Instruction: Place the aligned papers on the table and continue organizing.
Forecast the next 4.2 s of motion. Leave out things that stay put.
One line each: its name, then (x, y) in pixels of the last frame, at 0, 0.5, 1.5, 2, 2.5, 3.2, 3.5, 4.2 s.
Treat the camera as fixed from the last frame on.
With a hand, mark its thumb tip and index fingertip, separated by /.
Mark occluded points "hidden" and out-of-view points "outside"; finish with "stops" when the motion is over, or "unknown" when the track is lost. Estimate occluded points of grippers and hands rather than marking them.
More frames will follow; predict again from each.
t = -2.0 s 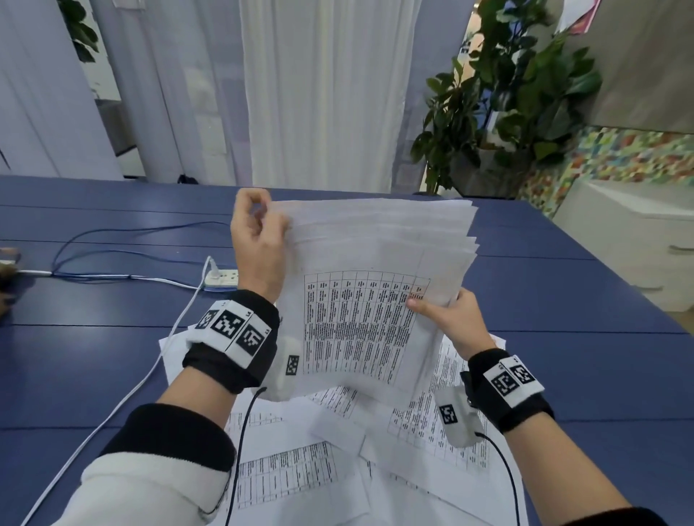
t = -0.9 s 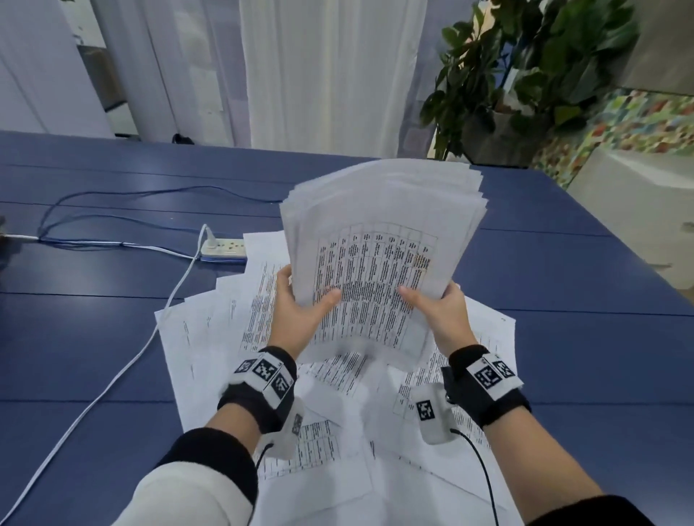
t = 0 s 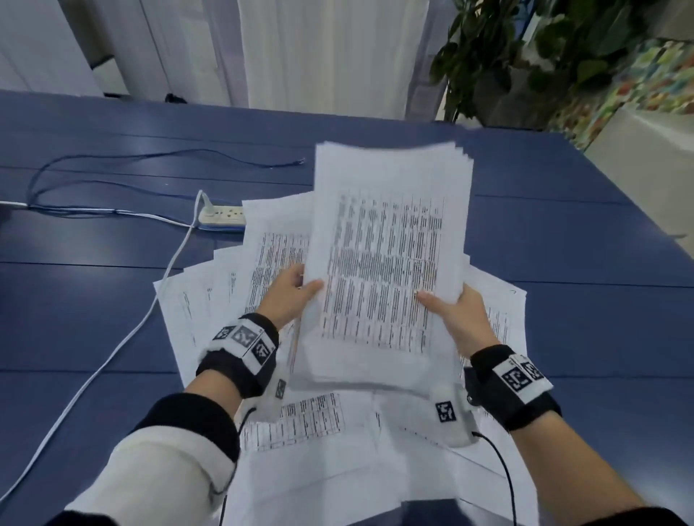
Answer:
stack of printed papers: (382, 269) (375, 323) (348, 335) (366, 341) (365, 337) (422, 350) (421, 340) (431, 326)
loose printed sheets: (215, 312) (215, 312) (215, 312) (215, 312) (215, 312) (269, 312) (271, 310) (259, 288)
left hand: (323, 279)/(319, 268) (302, 306)/(285, 293) (312, 348)/(300, 330) (327, 353)/(320, 340) (327, 349)/(317, 335) (375, 312)/(363, 314) (337, 302)/(325, 284) (361, 252)/(363, 251)
right hand: (418, 291)/(426, 282) (420, 346)/(428, 338) (475, 364)/(534, 374) (471, 347)/(482, 344) (494, 338)/(484, 333) (464, 336)/(467, 326) (470, 329)/(467, 318) (477, 313)/(474, 305)

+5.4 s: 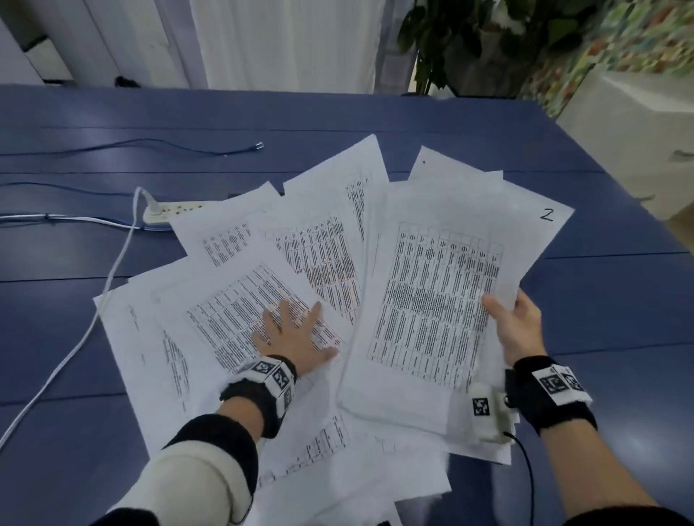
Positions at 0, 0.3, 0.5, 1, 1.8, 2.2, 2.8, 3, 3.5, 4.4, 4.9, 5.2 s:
stack of printed papers: (434, 306) (451, 278) (514, 233) (391, 319) (329, 370) (296, 366) (281, 378) (282, 381) (293, 386) (291, 297) (310, 308) (318, 333)
loose printed sheets: (228, 331) (230, 331) (231, 326) (204, 332) (182, 329) stops
left hand: (337, 347)/(316, 301) (352, 364)/(355, 314) (343, 363)/(353, 316) (259, 341)/(227, 315) (270, 339)/(256, 330) (236, 340)/(211, 334) (229, 360)/(228, 347) (223, 374)/(224, 358) (241, 373)/(206, 324) (241, 288)/(233, 284) (259, 296)/(252, 285) (266, 326)/(254, 309)
right hand: (483, 294)/(489, 277) (508, 257)/(510, 240) (582, 234)/(595, 215) (441, 299)/(443, 284) (381, 334)/(387, 317) (355, 319)/(360, 307) (331, 343)/(342, 348) (335, 337)/(368, 320) (342, 348)/(354, 322) (370, 264)/(384, 262) (380, 288)/(394, 280) (389, 315)/(378, 332)

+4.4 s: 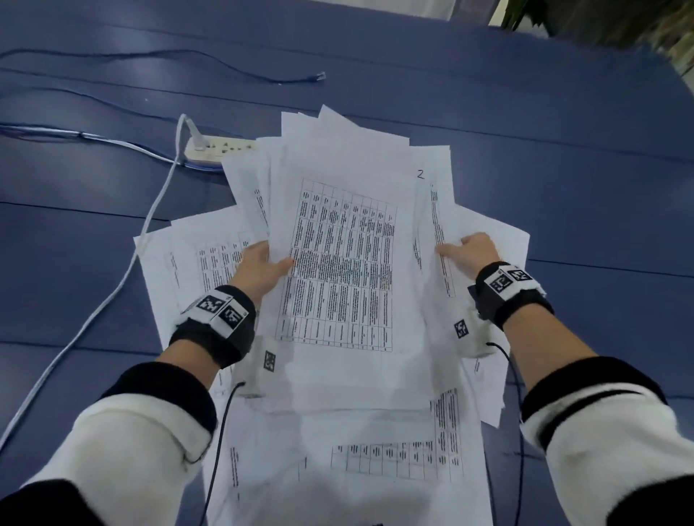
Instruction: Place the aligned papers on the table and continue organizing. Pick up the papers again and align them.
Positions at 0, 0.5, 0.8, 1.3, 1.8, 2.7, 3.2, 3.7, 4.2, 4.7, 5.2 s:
stack of printed papers: (343, 271) (364, 289) (373, 323) (379, 340) (392, 351) (382, 366) (386, 387) (390, 368) (456, 184) (495, 167) (455, 211)
left hand: (291, 257)/(281, 248) (312, 270)/(303, 253) (318, 308)/(303, 283) (323, 322)/(316, 300) (302, 300)/(277, 284) (321, 331)/(322, 308) (307, 353)/(309, 332) (336, 352)/(310, 307) (348, 209)/(316, 188) (382, 125)/(352, 65) (370, 153)/(317, 91)
right hand: (438, 247)/(453, 246) (448, 280)/(463, 271) (458, 317)/(439, 330) (432, 326)/(447, 315) (453, 355)/(462, 328) (443, 347)/(442, 329) (447, 339)/(453, 330) (456, 358)/(466, 321) (522, 249)/(551, 214) (600, 173)/(641, 154) (516, 240)/(547, 179)

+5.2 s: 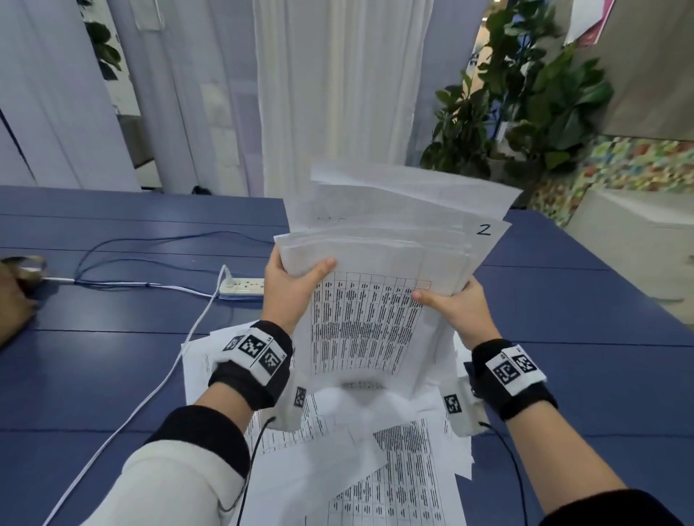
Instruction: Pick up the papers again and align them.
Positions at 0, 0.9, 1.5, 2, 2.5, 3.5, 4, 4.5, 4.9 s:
stack of printed papers: (377, 284) (375, 310) (388, 278) (399, 277) (410, 284) (397, 297) (398, 278) (382, 383) (386, 458)
left hand: (333, 260)/(310, 240) (317, 222)/(308, 225) (323, 293)/(313, 276) (309, 265)/(319, 264) (322, 270)/(322, 257) (329, 250)/(337, 247) (340, 301)/(336, 278) (327, 364)/(317, 347) (297, 433)/(305, 414)
right hand: (411, 296)/(424, 269) (404, 315)/(411, 299) (422, 282)/(428, 265) (437, 276)/(442, 259) (451, 288)/(450, 274) (434, 299)/(435, 281) (438, 272)/(440, 260) (410, 348)/(422, 345) (430, 421)/(433, 417)

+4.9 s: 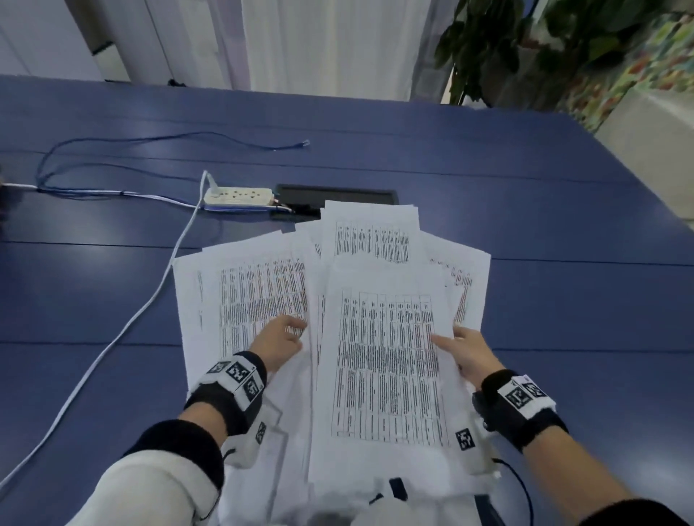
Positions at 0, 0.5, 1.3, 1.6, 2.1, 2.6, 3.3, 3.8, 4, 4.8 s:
stack of printed papers: (385, 369) (384, 381) (398, 186) (398, 196) (394, 208) (389, 220) (392, 227) (393, 215) (398, 194) (386, 221)
left hand: (297, 346)/(305, 329) (295, 412)/(320, 399) (313, 209)/(310, 186) (336, 205)/(317, 175) (345, 211)/(324, 189) (339, 193)/(319, 179) (307, 116)/(304, 123) (344, 189)/(323, 166) (339, 151)/(304, 122) (330, 118)/(307, 99)
right hand: (432, 337)/(434, 333) (428, 368)/(430, 353) (448, 233)/(463, 209) (449, 212)/(464, 188) (460, 178)/(493, 146) (439, 216)/(458, 187) (430, 231)/(440, 211) (433, 221)/(447, 208) (446, 200)/(462, 181) (459, 159)/(490, 131)

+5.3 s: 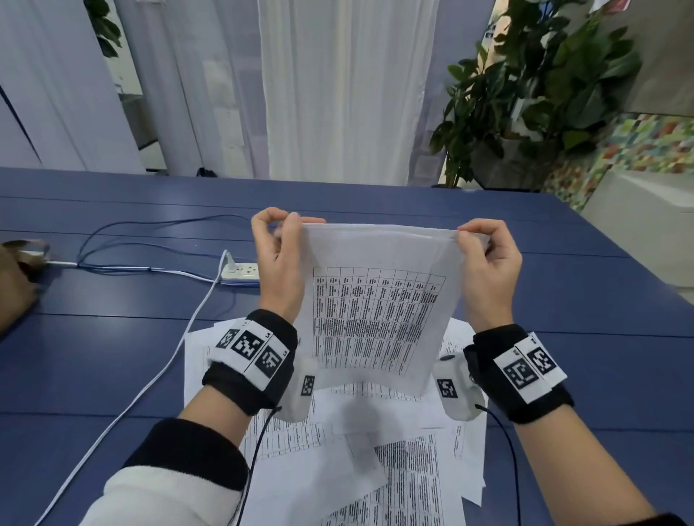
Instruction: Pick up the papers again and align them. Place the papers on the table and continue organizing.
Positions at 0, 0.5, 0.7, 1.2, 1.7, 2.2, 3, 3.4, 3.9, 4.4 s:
stack of printed papers: (375, 309) (374, 293) (366, 290) (362, 394) (367, 401) (379, 383) (312, 398) (308, 401) (309, 397) (304, 376)
loose printed sheets: (276, 412) (276, 412) (276, 412) (276, 412) (252, 412) (265, 396) (223, 363) stops
printed sheet with table: (374, 399) (374, 399) (374, 399) (374, 399) (374, 399) (374, 399) (374, 399) (373, 346) (381, 344) (398, 364)
left hand: (299, 212)/(288, 214) (326, 317)/(319, 304) (316, 297)/(310, 285) (325, 403)/(303, 373) (275, 397)/(263, 385) (258, 400)/(226, 391) (271, 393)/(262, 372) (267, 396)/(262, 375) (265, 390)/(263, 372) (263, 370)/(264, 356)
right hand: (459, 229)/(462, 229) (396, 327)/(404, 320) (405, 306)/(412, 298) (406, 399)/(414, 386) (415, 408)/(418, 396) (427, 389)/(430, 376) (403, 371)/(408, 365) (396, 368)/(423, 375) (416, 372)/(424, 362) (438, 385)/(438, 370)

